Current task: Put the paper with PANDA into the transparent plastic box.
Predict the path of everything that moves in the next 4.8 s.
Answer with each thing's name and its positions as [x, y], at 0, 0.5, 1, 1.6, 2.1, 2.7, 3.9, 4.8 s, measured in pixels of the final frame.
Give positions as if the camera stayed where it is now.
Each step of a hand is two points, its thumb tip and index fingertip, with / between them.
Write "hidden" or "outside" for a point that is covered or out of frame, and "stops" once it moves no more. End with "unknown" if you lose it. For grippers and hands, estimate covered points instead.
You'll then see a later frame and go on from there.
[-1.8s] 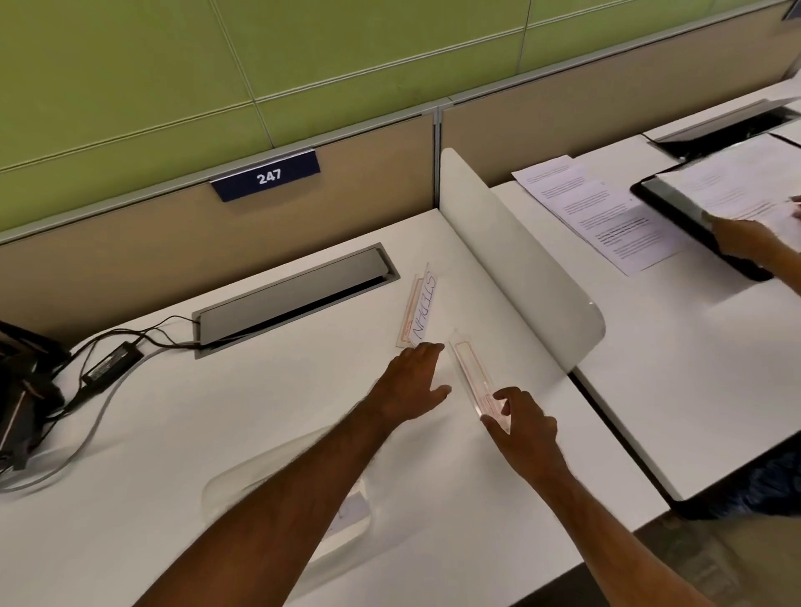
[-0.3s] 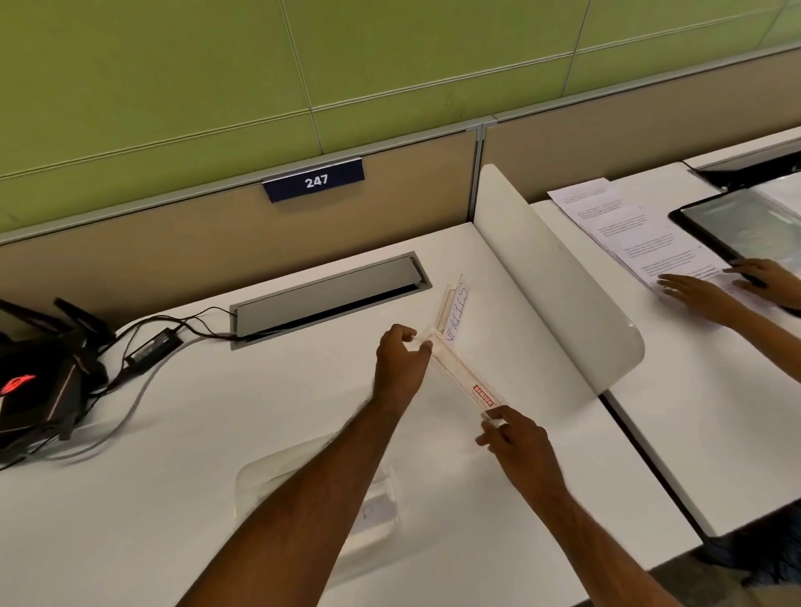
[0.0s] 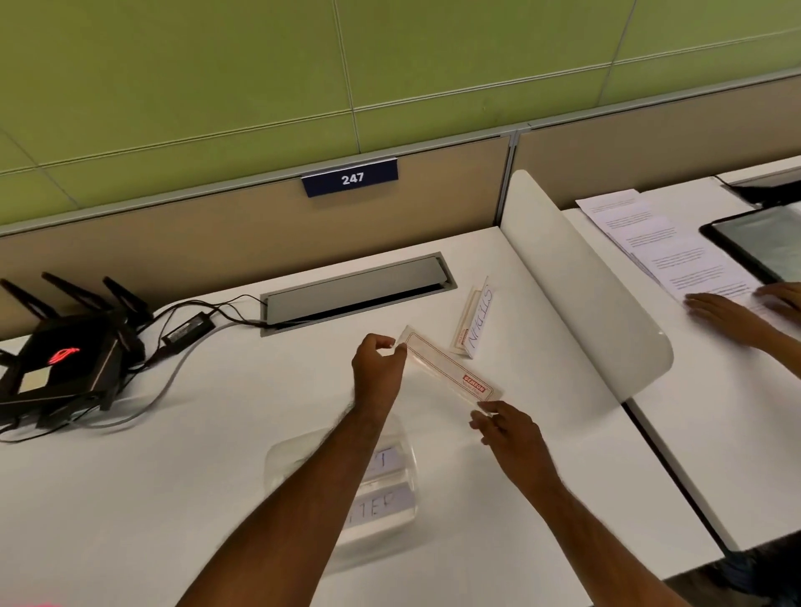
PANDA paper in clear holder: [448, 368] [392, 378] [361, 397] [344, 398] [338, 425] [338, 430] [362, 488] [363, 505]
left hand: [401, 345]/[392, 343] [339, 380]/[323, 373] [302, 412]/[284, 391] [279, 427]/[262, 402] [275, 468]/[255, 424] [279, 481]/[255, 439] [298, 524]/[285, 503] [283, 522]/[291, 503]
right hand: [475, 414]/[477, 409] [435, 397]/[427, 403] [415, 386]/[412, 390] [399, 405]/[395, 388] [380, 451]/[379, 398] [378, 445]/[377, 403] [400, 491]/[393, 466] [404, 485]/[399, 479]

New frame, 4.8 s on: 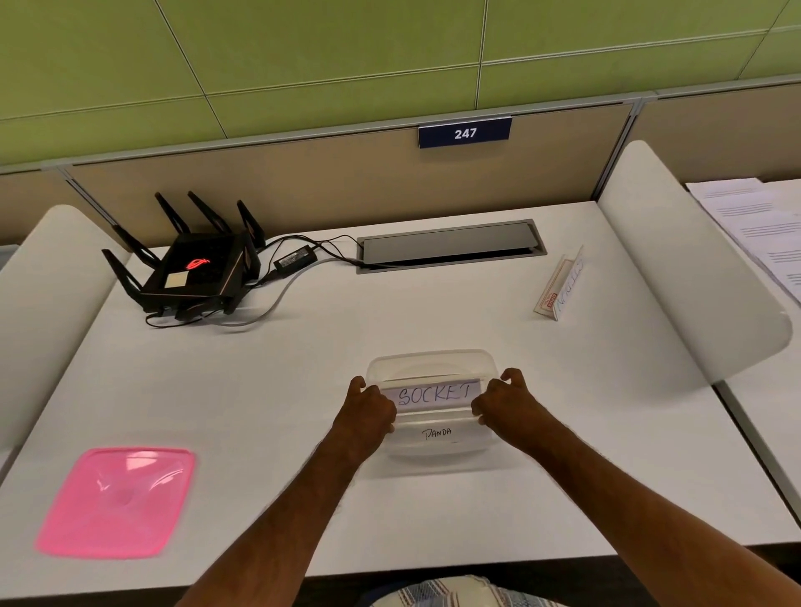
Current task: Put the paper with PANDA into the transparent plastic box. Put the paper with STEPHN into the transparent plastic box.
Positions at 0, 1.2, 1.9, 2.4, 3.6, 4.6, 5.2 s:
STEPHN paper in clear holder: [561, 284] [561, 284] [561, 284] [561, 284] [559, 295] [541, 259] [488, 277]
left hand: [378, 423]/[384, 411] [474, 340]/[469, 322] [542, 307]/[535, 295] [573, 276]/[565, 262] [588, 240]/[581, 237] [540, 200]/[534, 195] [458, 237]/[444, 227]
right hand: [488, 414]/[483, 408] [513, 351]/[516, 343] [562, 319]/[569, 314] [553, 307]/[572, 310] [541, 305]/[564, 301] [535, 293]/[549, 295] [510, 318]/[525, 308]

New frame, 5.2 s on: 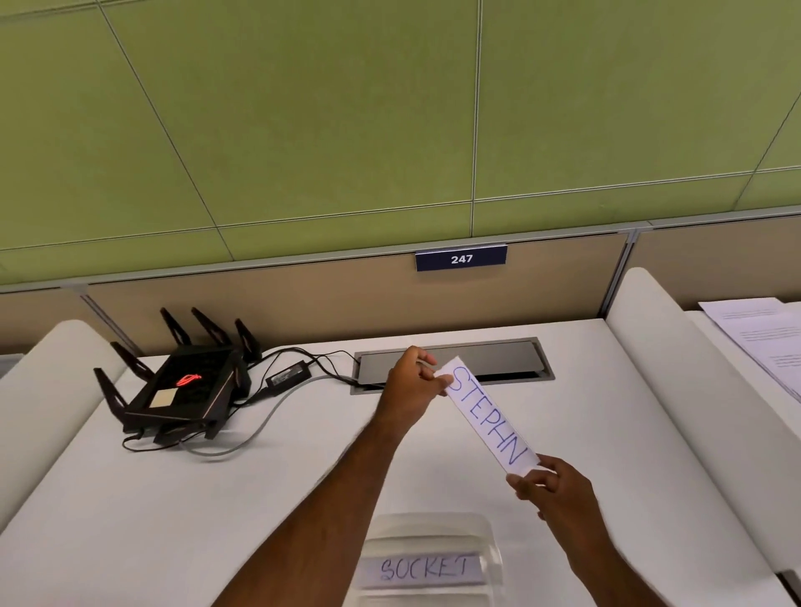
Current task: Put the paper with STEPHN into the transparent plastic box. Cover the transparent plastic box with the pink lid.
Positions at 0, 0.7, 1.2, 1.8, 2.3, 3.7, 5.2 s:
STEPHN paper in clear holder: [486, 417] [424, 457] [418, 489] [418, 509] [416, 531] [420, 566] [409, 571]
left hand: [448, 380]/[433, 368] [370, 453]/[363, 428] [364, 521]/[353, 477] [367, 552]/[348, 504] [367, 571]/[351, 520] [348, 552]/[353, 558] outside/[87, 592]
right hand: [508, 482]/[526, 468] [471, 500]/[478, 454] [472, 521]/[480, 486] [476, 539]/[480, 502] [473, 562]/[470, 522] [499, 577]/[489, 578] [196, 594]/[218, 547]

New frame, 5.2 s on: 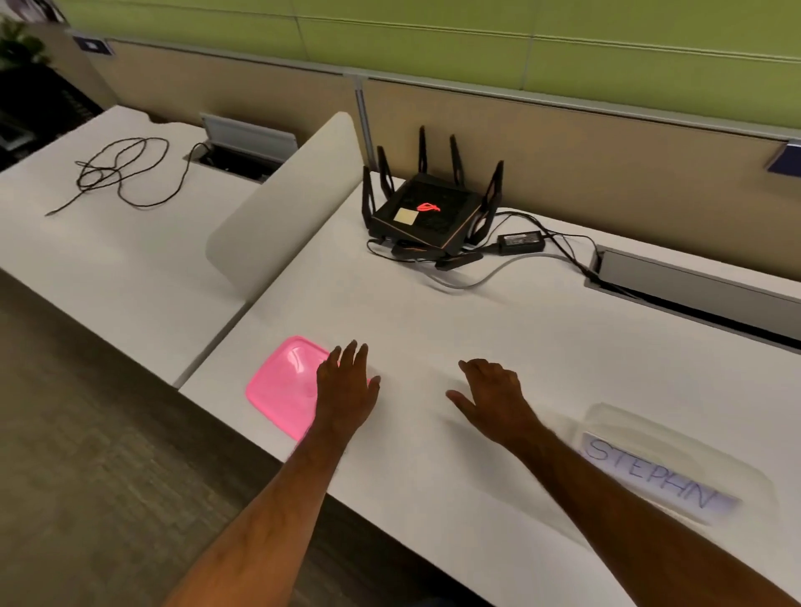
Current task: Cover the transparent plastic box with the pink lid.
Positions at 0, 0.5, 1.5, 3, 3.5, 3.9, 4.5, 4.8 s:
pink lid: [290, 386] [290, 386] [319, 373] [576, 334] [660, 386] [683, 437] [682, 485] [682, 487]
left hand: [376, 375]/[362, 343] [306, 373]/[280, 351] [286, 346]/[260, 344] [502, 310]/[491, 299] [561, 377]/[557, 330] [581, 414]/[579, 376] [583, 423]/[580, 412] [588, 418]/[589, 409]
right hand: [451, 389]/[463, 362] [375, 410]/[396, 379] [360, 390]/[373, 372] [691, 381]/[667, 402] [766, 441]/[766, 449] [795, 477]/[786, 476] [792, 527]/[793, 538] [791, 531]/[793, 544]

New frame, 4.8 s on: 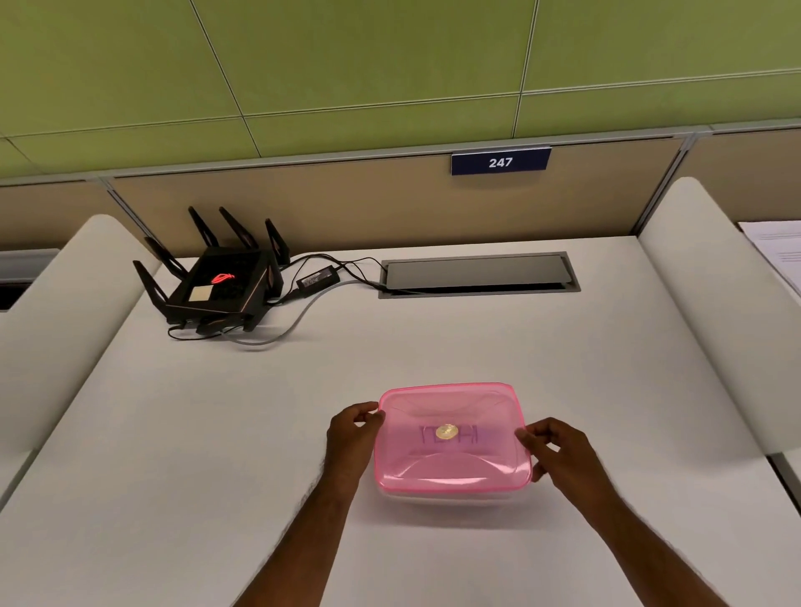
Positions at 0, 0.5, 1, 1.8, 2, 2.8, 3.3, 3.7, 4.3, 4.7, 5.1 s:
left hand: [379, 414]/[378, 406] [386, 415]/[381, 408] [386, 414]/[388, 397] [386, 420]/[388, 398] [385, 423]/[389, 399] [383, 426]/[383, 399] [383, 422]/[386, 399] [385, 412]/[388, 393] [386, 401]/[394, 392] stops
right hand: [518, 433]/[525, 442] [520, 447]/[533, 459] [510, 434]/[525, 416] [480, 425]/[495, 392] [483, 424]/[492, 393] [490, 435]/[497, 400] [494, 423]/[496, 393] [502, 403]/[512, 390] [514, 393]/[509, 401] stops

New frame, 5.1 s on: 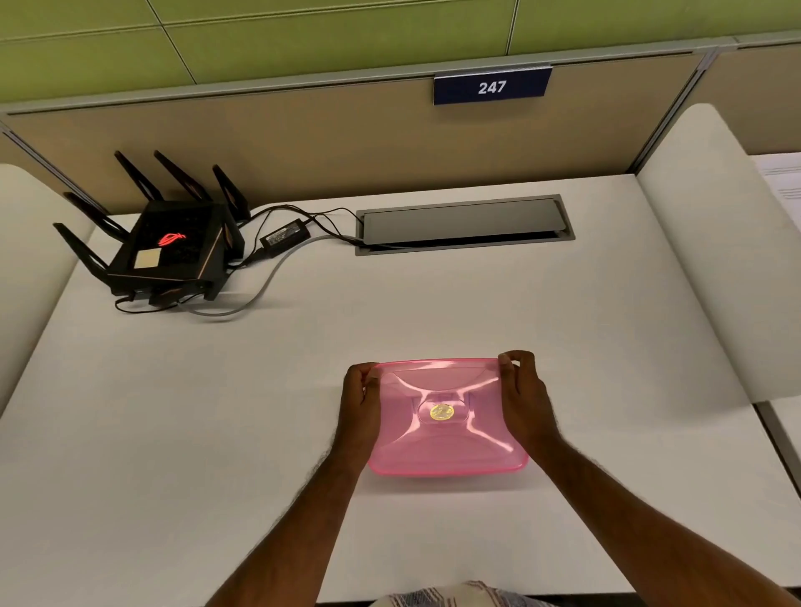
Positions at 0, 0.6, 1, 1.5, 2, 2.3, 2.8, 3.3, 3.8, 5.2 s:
pink lid: [443, 415] [443, 414] [444, 415] [443, 415] [443, 420] [443, 418] [442, 420] [443, 418] [444, 419] [434, 375]
transparent plastic box: [443, 437] [443, 435] [445, 436] [444, 440] [444, 445] [445, 442] [444, 442] [446, 441] [447, 444] [436, 399]
left hand: [372, 372]/[378, 368] [374, 371]/[384, 368] [405, 359]/[396, 365] [381, 385]/[368, 376] [383, 402]/[380, 397] [382, 405]/[377, 394] [384, 406]/[380, 399] [385, 403]/[377, 397] [428, 421]/[372, 384] [418, 378]/[366, 348]
right hand: [507, 357]/[503, 362] [505, 356]/[496, 368] [496, 354]/[499, 378] [510, 368]/[503, 372] [503, 390]/[500, 393] [508, 392]/[501, 394] [506, 392]/[503, 393] [504, 394]/[506, 387] [477, 405]/[504, 381] [463, 366]/[492, 337]

